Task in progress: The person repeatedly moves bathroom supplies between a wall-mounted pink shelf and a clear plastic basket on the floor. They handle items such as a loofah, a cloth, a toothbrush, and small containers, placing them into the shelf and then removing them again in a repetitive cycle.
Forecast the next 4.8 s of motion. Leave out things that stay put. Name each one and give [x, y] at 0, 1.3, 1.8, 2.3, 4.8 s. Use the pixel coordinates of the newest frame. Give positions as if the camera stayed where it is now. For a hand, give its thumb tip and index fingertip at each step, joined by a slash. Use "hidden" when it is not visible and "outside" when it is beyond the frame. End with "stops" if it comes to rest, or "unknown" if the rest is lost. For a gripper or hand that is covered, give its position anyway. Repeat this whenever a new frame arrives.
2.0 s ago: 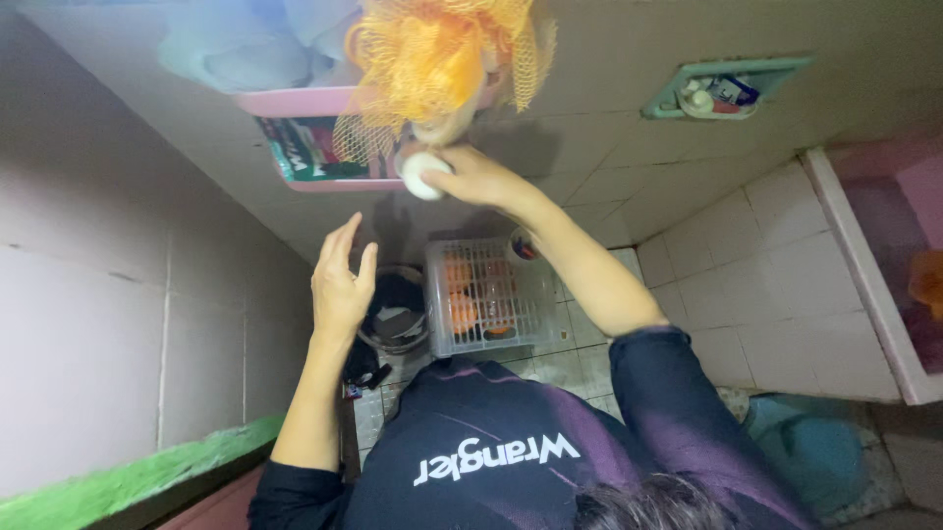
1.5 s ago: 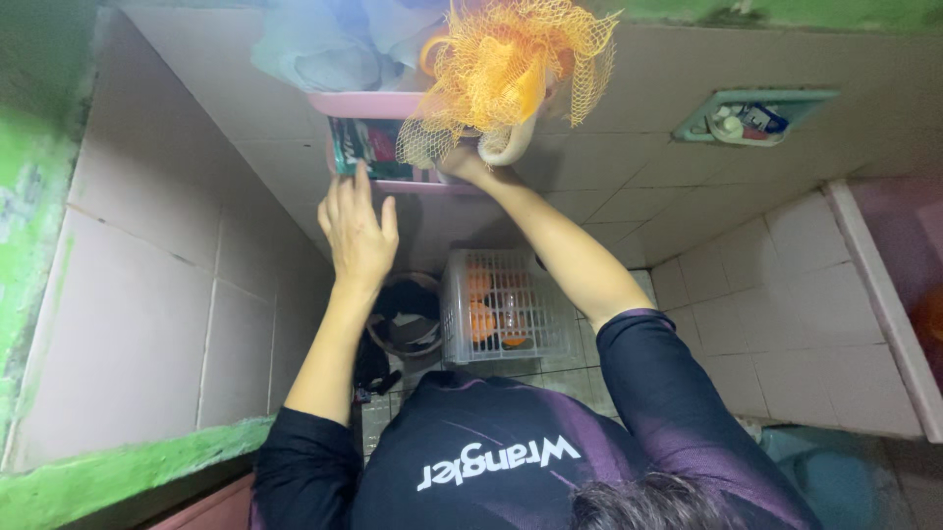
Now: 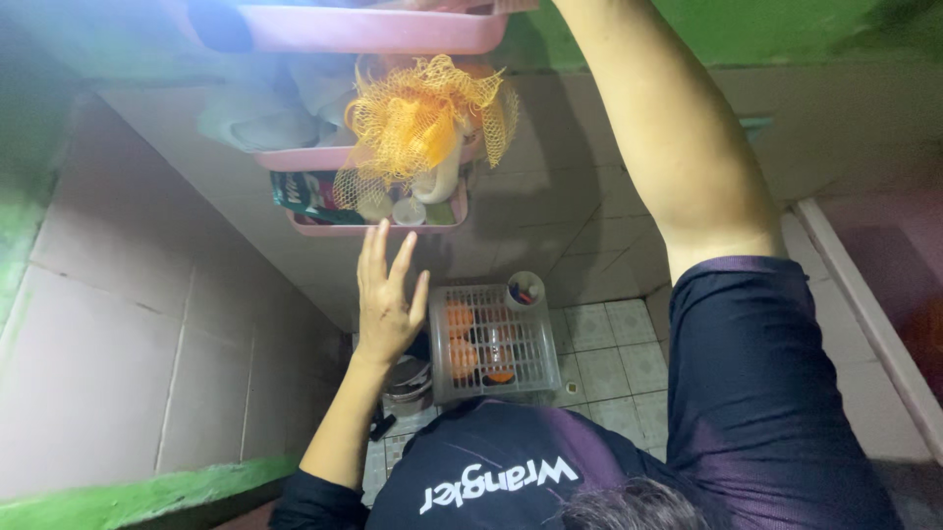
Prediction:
red and white toothpaste tube: hidden hidden hidden [518, 130] [494, 359]
left hand: [424, 275]/[412, 235] [424, 290]/[413, 250] [423, 291]/[412, 251] [427, 321]/[420, 283] [437, 352]/[436, 319]

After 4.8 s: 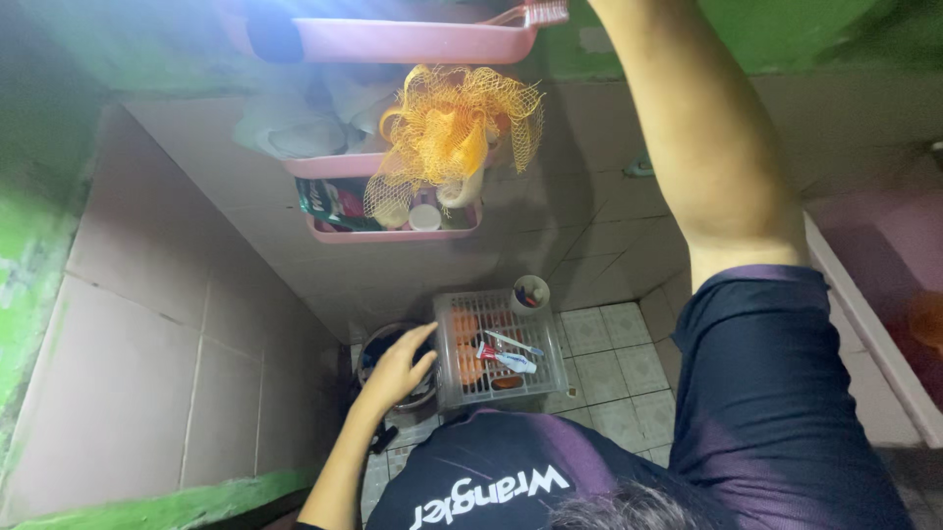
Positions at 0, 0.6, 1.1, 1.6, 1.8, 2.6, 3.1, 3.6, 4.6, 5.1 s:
round cream-white jar: [390, 212] [390, 212] [390, 212] [390, 212] [390, 212] [390, 212] [390, 212] [368, 225] [364, 277] [414, 317]
small white-capped container: [424, 218] [424, 218] [424, 218] [424, 218] [424, 218] [424, 218] [424, 218] [413, 221] [399, 226] [396, 237]
green toothbrush: hidden hidden hidden [521, 317] [516, 319] [496, 331] stops
pink toothbrush: [523, 15] [503, 16] [569, 91] [648, 181] [496, 263] [490, 363] [468, 331] stops
left hand: [436, 352]/[434, 320] [471, 61]/[489, 7] unknown

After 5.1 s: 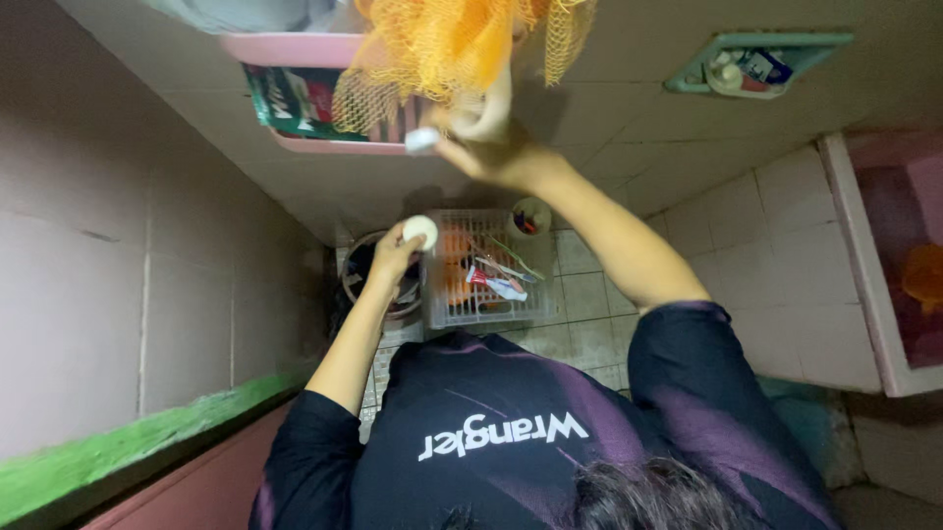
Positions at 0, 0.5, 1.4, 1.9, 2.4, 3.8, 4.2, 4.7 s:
round cream-white jar: [420, 233] [451, 294] stops
small white-capped container: [423, 141] [509, 286] [481, 261] [481, 261] [481, 261] [481, 261] [481, 261] hidden
green soap bar: [458, 129] [458, 129] [458, 129] [455, 123] [449, 126] [459, 253] [459, 253] hidden
orange mesh loofah: [449, 41] [449, 41] [449, 41] [449, 41] [449, 41] outside [491, 198] [483, 253]
left hand: [423, 237]/[420, 224] [451, 296]/[449, 280] [410, 240]/[405, 222] [414, 178]/[408, 146] [425, 199]/[424, 166] [395, 166]/[386, 115] [436, 178]/[433, 139] [413, 173]/[405, 146]
right hand: [434, 156]/[427, 138] [508, 288]/[509, 280] [464, 165]/[452, 160] [448, 107]/[430, 93] [470, 141]/[460, 123] [495, 46]/[489, 20] [496, 230]/[482, 217] [494, 267]/[483, 249]

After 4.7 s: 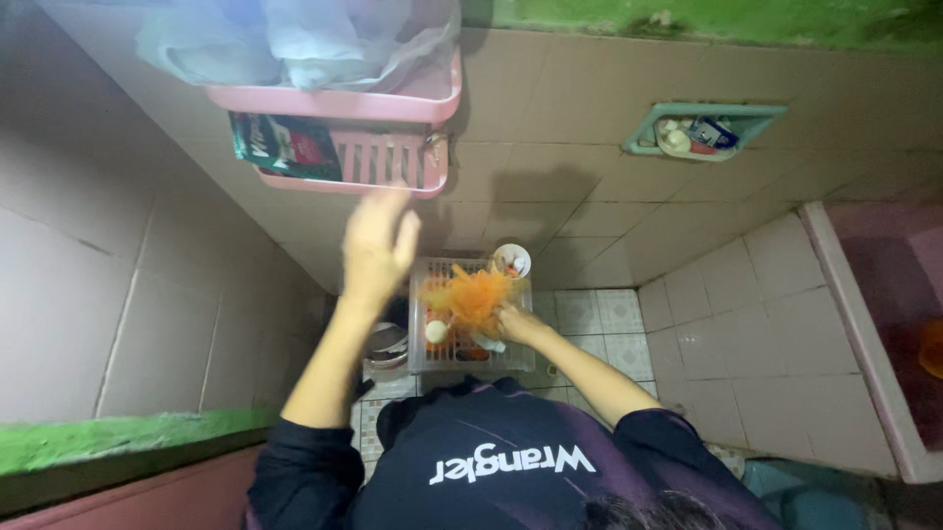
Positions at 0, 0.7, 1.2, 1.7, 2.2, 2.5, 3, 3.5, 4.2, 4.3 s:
orange mesh loofah: [471, 299] [470, 297] [470, 297] [470, 297] [474, 304] [478, 315] [445, 269] [448, 260] stops
light blue cloth: [295, 44] [319, 71] [421, 293] [458, 318] [435, 262] [435, 281] [427, 322] [433, 312] [436, 302] [436, 302]
left hand: [408, 223]/[402, 199] [311, 118]/[302, 97] [425, 342]/[436, 325] [440, 317]/[441, 303] [417, 265]/[417, 251] [440, 301]/[429, 275] [422, 295]/[421, 271] [421, 324]/[420, 293] [454, 306]/[457, 279] [450, 306]/[454, 282]
right hand: [491, 321]/[481, 303] [486, 270]/[484, 250] [430, 306]/[418, 296] [467, 299]/[457, 287] [496, 324]/[490, 308] [497, 316]/[495, 307] [458, 296]/[448, 282] [492, 335]/[498, 321] [500, 329]/[501, 321] [502, 332]/[502, 327]

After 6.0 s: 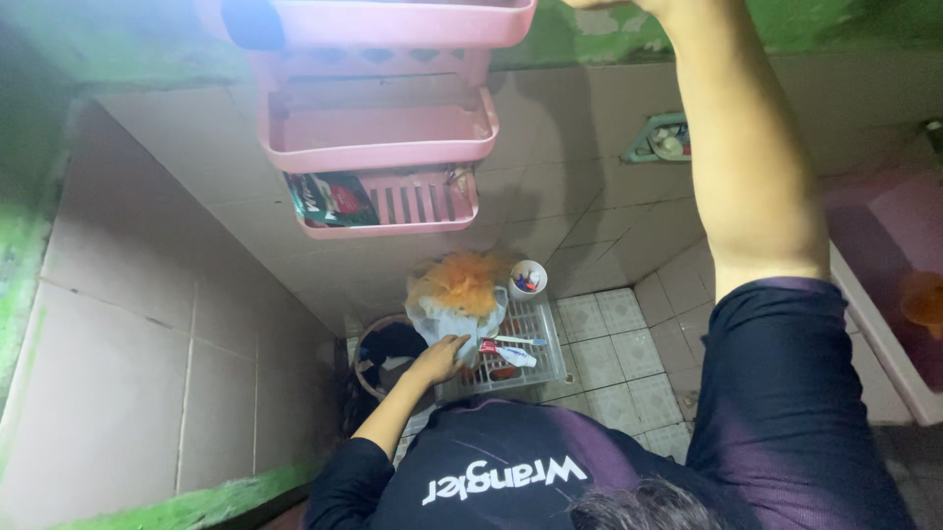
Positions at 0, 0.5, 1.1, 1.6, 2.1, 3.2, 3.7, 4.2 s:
left hand: [461, 363]/[468, 334] [461, 361]/[467, 332] [454, 368]/[455, 342] [452, 371]/[451, 348] [447, 374]/[443, 352] [445, 352]/[442, 329] [449, 366]/[449, 343] [450, 369]/[447, 349]

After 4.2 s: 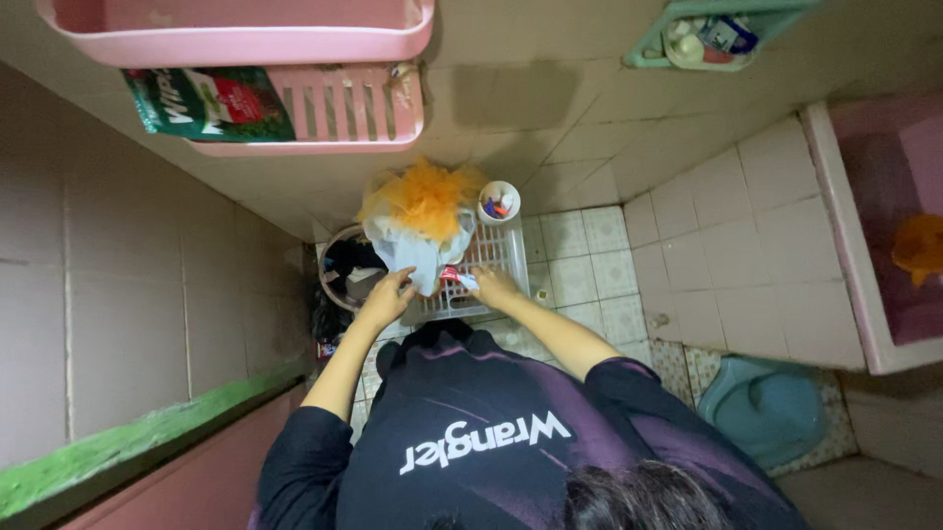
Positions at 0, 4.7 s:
right hand: [469, 289]/[471, 269] [514, 121]/[474, 73]

